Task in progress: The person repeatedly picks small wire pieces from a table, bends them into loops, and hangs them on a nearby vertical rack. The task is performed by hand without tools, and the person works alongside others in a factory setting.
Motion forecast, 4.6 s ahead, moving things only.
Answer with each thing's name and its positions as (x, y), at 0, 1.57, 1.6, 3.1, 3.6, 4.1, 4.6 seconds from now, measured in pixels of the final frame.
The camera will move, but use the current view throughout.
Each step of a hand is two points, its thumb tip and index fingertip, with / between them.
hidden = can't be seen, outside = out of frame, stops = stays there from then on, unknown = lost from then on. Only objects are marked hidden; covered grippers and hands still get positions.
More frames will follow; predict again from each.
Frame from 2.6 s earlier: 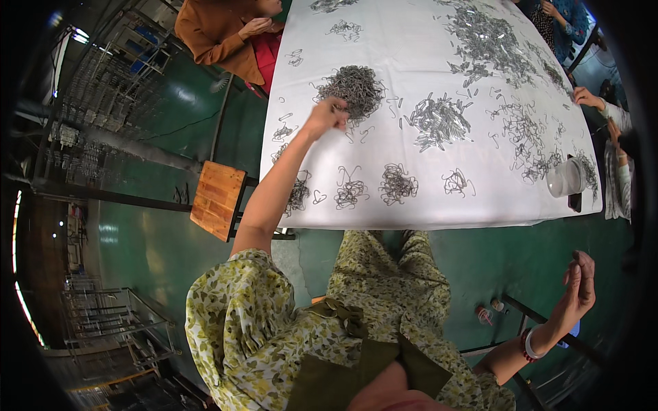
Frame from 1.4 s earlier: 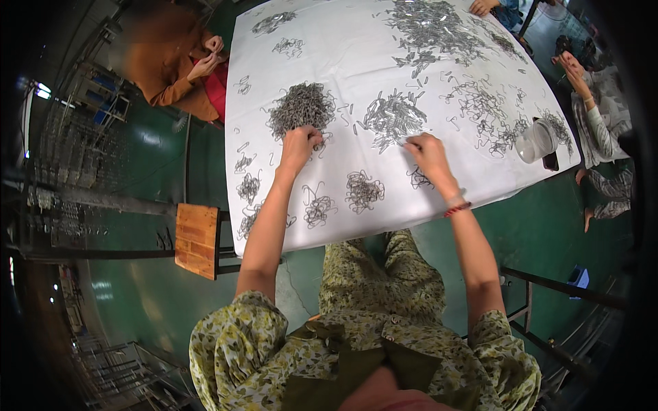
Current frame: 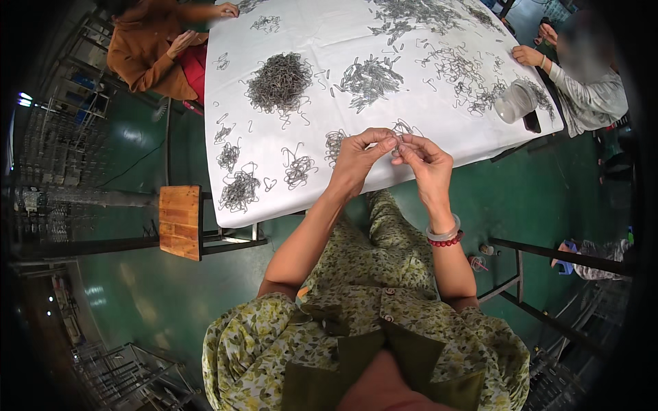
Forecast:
chain of linked metal hooks and clips: (397, 147) (373, 132) (372, 133) (398, 158) (396, 156) (380, 167) (400, 156)
left hand: (393, 141)/(396, 140) (372, 136)/(369, 133) (372, 137)/(370, 133) (389, 144)/(392, 143) (389, 148)/(389, 146) (375, 158)/(378, 156) (392, 155)/(392, 153)
right hand: (401, 147)/(401, 138) (386, 134)/(385, 128) (387, 134)/(385, 128) (405, 160)/(405, 150) (402, 158)/(402, 143) (382, 98)/(380, 97) (411, 148)/(408, 142)

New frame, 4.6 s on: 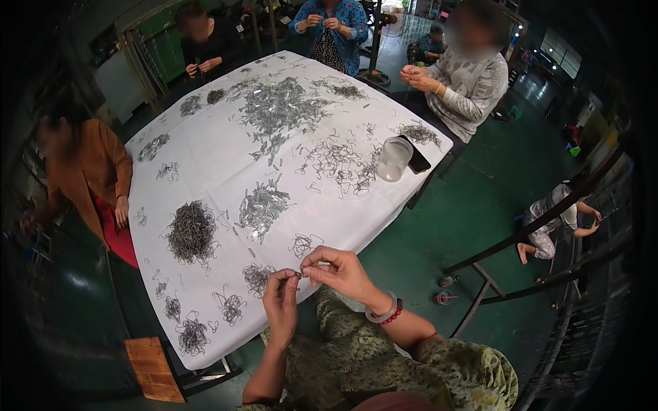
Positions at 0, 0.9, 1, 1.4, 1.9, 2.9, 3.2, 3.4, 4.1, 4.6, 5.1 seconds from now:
chain of linked metal hooks and clips: (300, 276) (319, 284) (316, 280) (331, 273) (326, 270) (297, 289) (296, 292) (298, 289) (307, 258) (308, 302) (310, 305)
left hand: (294, 278)/(294, 276) (206, 271)/(205, 270) (206, 277)/(206, 274) (228, 257)/(230, 254) (321, 287)/(316, 285) (314, 295)/(315, 283) (315, 298)/(314, 289) (314, 293)/(309, 286) (306, 279)/(301, 275) (263, 296)/(253, 280) (182, 280)/(179, 280)
right hand: (304, 268)/(301, 263) (331, 270)/(326, 266) (332, 266)/(328, 262) (336, 261)/(331, 247) (334, 265)/(333, 250) (262, 207)/(257, 200) (270, 206)/(265, 196) (279, 223)/(273, 212) (323, 257)/(306, 240) (320, 281)/(317, 275) (319, 291)/(314, 281)

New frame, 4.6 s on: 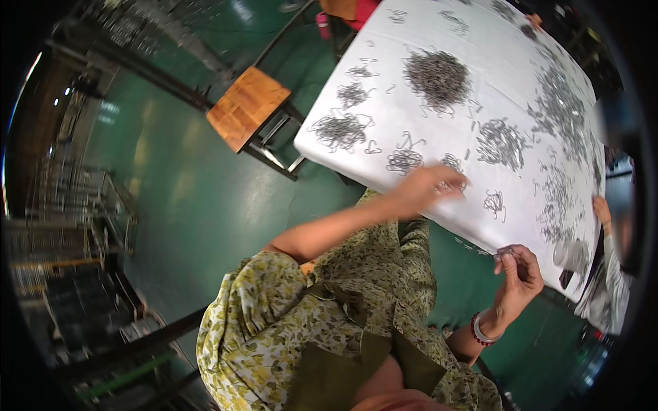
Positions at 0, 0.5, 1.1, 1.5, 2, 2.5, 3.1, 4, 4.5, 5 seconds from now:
chain of linked metal hooks and clips: (480, 249) (478, 252) (484, 234) (481, 229) (479, 219) (489, 204) (500, 226) (472, 241) (473, 238) (481, 227)
left hand: (455, 195)/(462, 176) (384, 90)/(381, 87) (479, 231)/(482, 229) (479, 229)/(481, 224) (474, 225)/(474, 219) (477, 209)/(476, 201) (487, 227)/(487, 220) (422, 109)/(423, 107) (473, 223)/(475, 219) (476, 224)/(478, 219)
right hand: (506, 253)/(511, 248) (495, 255)/(503, 247) (483, 239)/(489, 230) (483, 235)/(492, 224) (476, 148)/(480, 153) (502, 203)/(500, 194) (507, 224)/(508, 215) (487, 244)/(495, 237) (482, 239)/(491, 227) (497, 228)/(504, 216)

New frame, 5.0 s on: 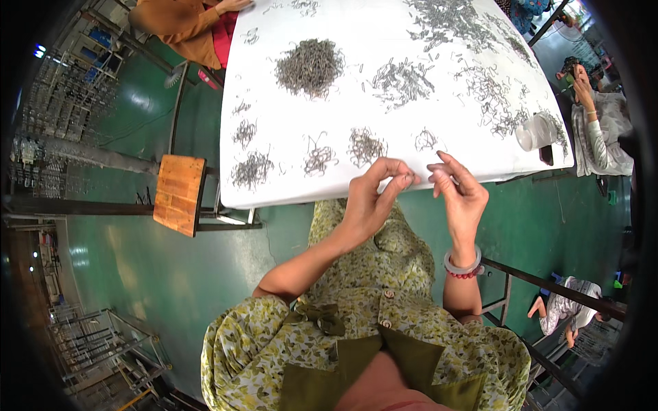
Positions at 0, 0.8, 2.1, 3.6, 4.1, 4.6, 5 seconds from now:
chain of linked metal hooks and clips: (413, 180) (405, 191) (421, 193) (417, 186) (410, 178) (424, 175) (421, 176)
left hand: (406, 180)/(406, 174) (403, 191)/(402, 184) (328, 94)/(327, 92) (409, 185)/(409, 182) (405, 179)/(405, 172) (416, 177)/(418, 170) (412, 179)/(416, 173)
right hand: (434, 168)/(434, 151) (424, 142)/(423, 137) (435, 191)/(441, 178) (405, 109)/(400, 106) (424, 132)/(422, 127) (430, 177)/(431, 168) (429, 175)/(429, 169)

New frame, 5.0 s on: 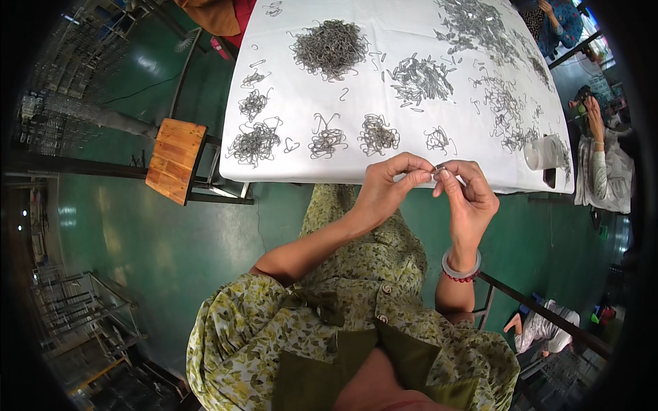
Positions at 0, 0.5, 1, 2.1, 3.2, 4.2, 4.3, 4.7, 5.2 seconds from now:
chain of linked metal hooks and clips: (434, 173) (430, 185) (433, 182) (430, 187) (425, 181) (418, 183) (418, 189) (427, 194) (424, 196)
small S-shaped wire hook: (344, 95) (344, 95) hidden (431, 181) hidden hidden hidden hidden hidden
left hand: (424, 174)/(427, 169) (376, 122)/(377, 115) (345, 95)/(342, 95) (429, 191)/(430, 189) (419, 183)/(419, 177) (415, 184)/(417, 174) (397, 151)/(401, 141) (342, 66)/(343, 64) (326, 127)/(326, 125)
right hand: (443, 173)/(444, 167) (446, 177)/(449, 170) (444, 181)/(449, 167) (433, 189)/(437, 177) (423, 115)/(420, 110) (435, 184)/(440, 180) (434, 189)/(440, 183) (436, 197)/(445, 183) (436, 191)/(444, 181)

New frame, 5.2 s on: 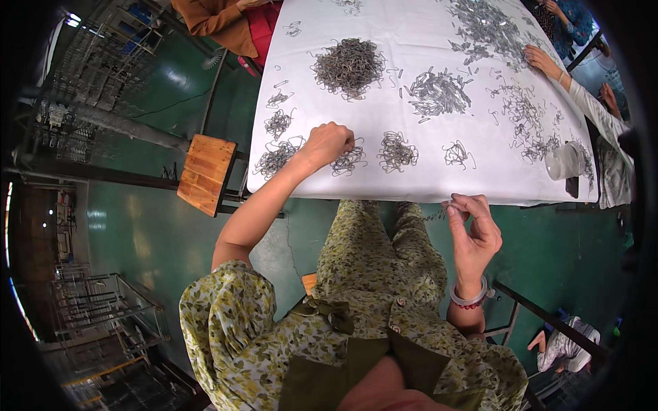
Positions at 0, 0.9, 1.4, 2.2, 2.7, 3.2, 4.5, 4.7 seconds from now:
chain of linked metal hooks and clips: (437, 214) (443, 206) (442, 213) (447, 201) (443, 197) (442, 198) (445, 202) (446, 203)
left hand: (350, 146)/(349, 144) (336, 87)/(336, 86) (348, 106)/(343, 105) (441, 204)/(442, 197) (438, 204)/(436, 196) (436, 200)/(439, 193) (418, 180)/(418, 174) (437, 202)/(438, 197)
right hand: (450, 209)/(456, 199) (456, 205)/(464, 192) (453, 213)/(458, 201) (450, 206)/(455, 195) (448, 205)/(451, 196) (449, 140)/(446, 122) (450, 199)/(467, 183) (464, 195)/(474, 182)

